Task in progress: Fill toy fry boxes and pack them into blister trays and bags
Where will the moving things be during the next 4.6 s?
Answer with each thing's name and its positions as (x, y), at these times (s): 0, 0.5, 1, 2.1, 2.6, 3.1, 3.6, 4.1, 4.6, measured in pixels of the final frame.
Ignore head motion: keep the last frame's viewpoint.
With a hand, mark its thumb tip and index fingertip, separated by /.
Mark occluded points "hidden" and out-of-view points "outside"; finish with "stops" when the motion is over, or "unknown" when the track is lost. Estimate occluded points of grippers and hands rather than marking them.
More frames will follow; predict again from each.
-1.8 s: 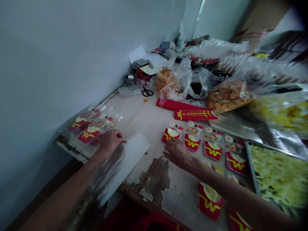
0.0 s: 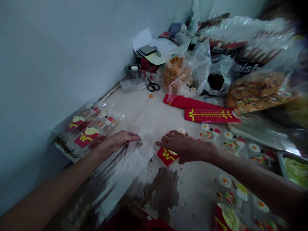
blister tray with red toy fry box: (172, 149) (187, 138) (188, 143) (180, 174) (175, 185) (169, 176) (170, 177) (168, 174) (162, 167)
clear plastic sleeve bag: (123, 175) (127, 184) (128, 186) (121, 186) (127, 178) (163, 175) (168, 176) (166, 174) (161, 166)
left hand: (141, 139)/(140, 140) (154, 152)/(147, 151) (158, 161)/(153, 157) (152, 171)/(157, 158) (158, 173)/(163, 167) (159, 172)/(162, 161) (161, 158)/(163, 156) (166, 175)/(167, 177) (170, 179)/(172, 183)
right hand: (177, 161)/(155, 144) (183, 150)/(181, 118) (179, 152)/(184, 122) (177, 189)/(166, 155) (164, 196)/(164, 162) (168, 200)/(183, 172) (171, 201)/(186, 179) (171, 198)/(187, 172) (183, 195)/(179, 197)

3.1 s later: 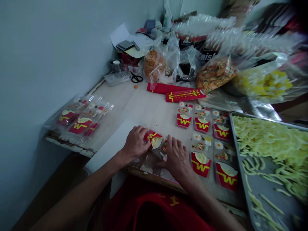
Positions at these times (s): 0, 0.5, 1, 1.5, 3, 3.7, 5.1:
blister tray with red toy fry box: (158, 144) (159, 145) (155, 142) (150, 136) (86, 119) stops
blister tray with red toy fry box: (184, 116) (184, 116) (184, 116) (184, 116) (184, 116) (168, 127) (177, 116)
clear plastic sleeve bag: (153, 145) (158, 145) (155, 143) (150, 137) (86, 119) stops
clear plastic sleeve bag: hidden hidden hidden hidden (110, 152) (112, 148) (126, 145)
left hand: (149, 140)/(150, 132) (149, 131)/(150, 130) (154, 139)/(154, 141) (157, 140)/(159, 143) (125, 125)/(122, 127) (125, 123)/(118, 120) (145, 114)/(146, 117)
right hand: (159, 159)/(166, 136) (161, 159)/(170, 141) (160, 154)/(169, 134) (165, 144)/(164, 149) (185, 129)/(185, 129) (171, 133)/(156, 122) (176, 123)/(168, 102)

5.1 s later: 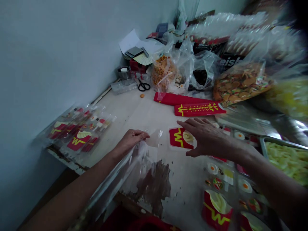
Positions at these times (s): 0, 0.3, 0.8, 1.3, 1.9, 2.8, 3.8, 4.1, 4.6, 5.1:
blister tray with red toy fry box: (188, 138) (193, 140) (199, 138) (204, 140) (200, 144) (190, 148) (179, 148) (177, 144) (174, 149) (171, 153)
clear plastic sleeve bag: (123, 175) (130, 173) (145, 171) (151, 177) (150, 177) (140, 169) (128, 166) (126, 168) (128, 165) (125, 167)
left hand: (149, 134)/(150, 137) (156, 137)/(150, 137) (162, 143)/(158, 142) (171, 150)/(164, 149) (173, 159)/(167, 154) (169, 156)/(165, 138) (155, 145)/(158, 131) (155, 144)/(156, 135) (151, 139)/(151, 134) (160, 134)/(164, 135)
right hand: (187, 150)/(177, 123) (191, 153)/(181, 124) (195, 150)/(187, 120) (196, 149)/(194, 119) (193, 152)/(190, 124) (187, 159)/(179, 133) (176, 159)/(169, 134) (172, 156)/(170, 128) (173, 162)/(162, 136) (164, 163)/(166, 135)

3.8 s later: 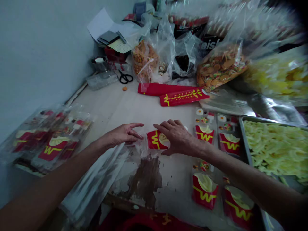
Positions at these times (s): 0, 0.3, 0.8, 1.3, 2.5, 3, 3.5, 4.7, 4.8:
blister tray with red toy fry box: (165, 139) (162, 135) (160, 141) (158, 144) (147, 143) (134, 152) (55, 136) (50, 136) (50, 136)
clear plastic sleeve bag: (111, 168) (109, 170) (112, 166) (109, 167) (147, 144) (134, 152) (55, 136) (50, 136) (50, 136)
left hand: (140, 141)/(144, 124) (140, 139)/(141, 129) (136, 135)/(137, 129) (144, 128)/(149, 128) (147, 142)/(148, 143) (150, 180)/(150, 148) (69, 138)/(63, 130) (121, 133)/(121, 130) unknown
right hand: (164, 150)/(154, 126) (160, 148)/(155, 120) (161, 154)/(148, 129) (152, 157)/(151, 128) (162, 157)/(158, 153) (155, 159)/(154, 160) (148, 146)/(149, 140) (221, 140)/(199, 127) (219, 136)/(194, 124)

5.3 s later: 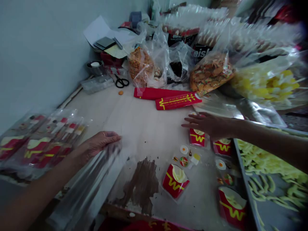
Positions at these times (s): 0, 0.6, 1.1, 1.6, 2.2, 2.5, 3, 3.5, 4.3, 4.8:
blister tray with red toy fry box: (198, 130) (195, 127) (173, 125) (164, 141) (155, 143) (149, 136) (151, 127) (151, 127) (142, 131) (133, 129)
clear plastic sleeve bag: (94, 181) (104, 181) (122, 183) (111, 183) (103, 176) (105, 163) (145, 129) (149, 128) (142, 131) (133, 129)
left hand: (122, 139)/(119, 142) (135, 139)/(130, 140) (145, 153)/(136, 152) (143, 153)/(136, 138) (135, 144)/(135, 135) (140, 131)/(144, 126) (140, 124)/(142, 120) (143, 118)/(142, 118) (140, 130)/(140, 130) (140, 145)/(140, 141)
right hand: (205, 135)/(184, 126) (197, 135)/(179, 119) (169, 135)/(162, 109) (162, 151)/(156, 124) (158, 157)/(143, 133) (146, 149)/(142, 126) (153, 144)/(160, 129) (151, 143)/(159, 128) (149, 142)/(154, 131) (145, 135)/(149, 137)

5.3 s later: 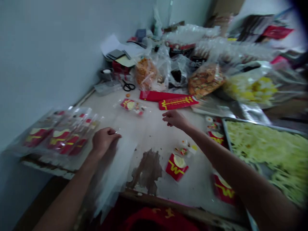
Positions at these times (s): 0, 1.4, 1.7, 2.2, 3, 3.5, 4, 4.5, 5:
blister tray with red toy fry box and yellow popsicle: (180, 160) (179, 128) (180, 121) (176, 131) (167, 143) (162, 148) (166, 148) (164, 147) (155, 142)
clear plastic sleeve bag: (108, 170) (117, 169) (131, 165) (139, 165) (126, 160) (135, 155) (161, 149) (162, 148) (153, 143)
left hand: (122, 135)/(117, 135) (144, 138)/(142, 141) (153, 139)/(145, 139) (159, 143)/(154, 135) (152, 136)/(151, 133) (155, 132)/(163, 125) (152, 142)/(154, 139) (156, 141)/(158, 143) (156, 145)/(158, 145)
right hand: (163, 123)/(163, 119) (178, 137)/(169, 115) (176, 130)/(172, 106) (173, 139)/(172, 115) (168, 153)/(158, 132) (157, 157)/(162, 135) (170, 164)/(177, 146) (165, 161)/(174, 140) (171, 150)/(167, 152)

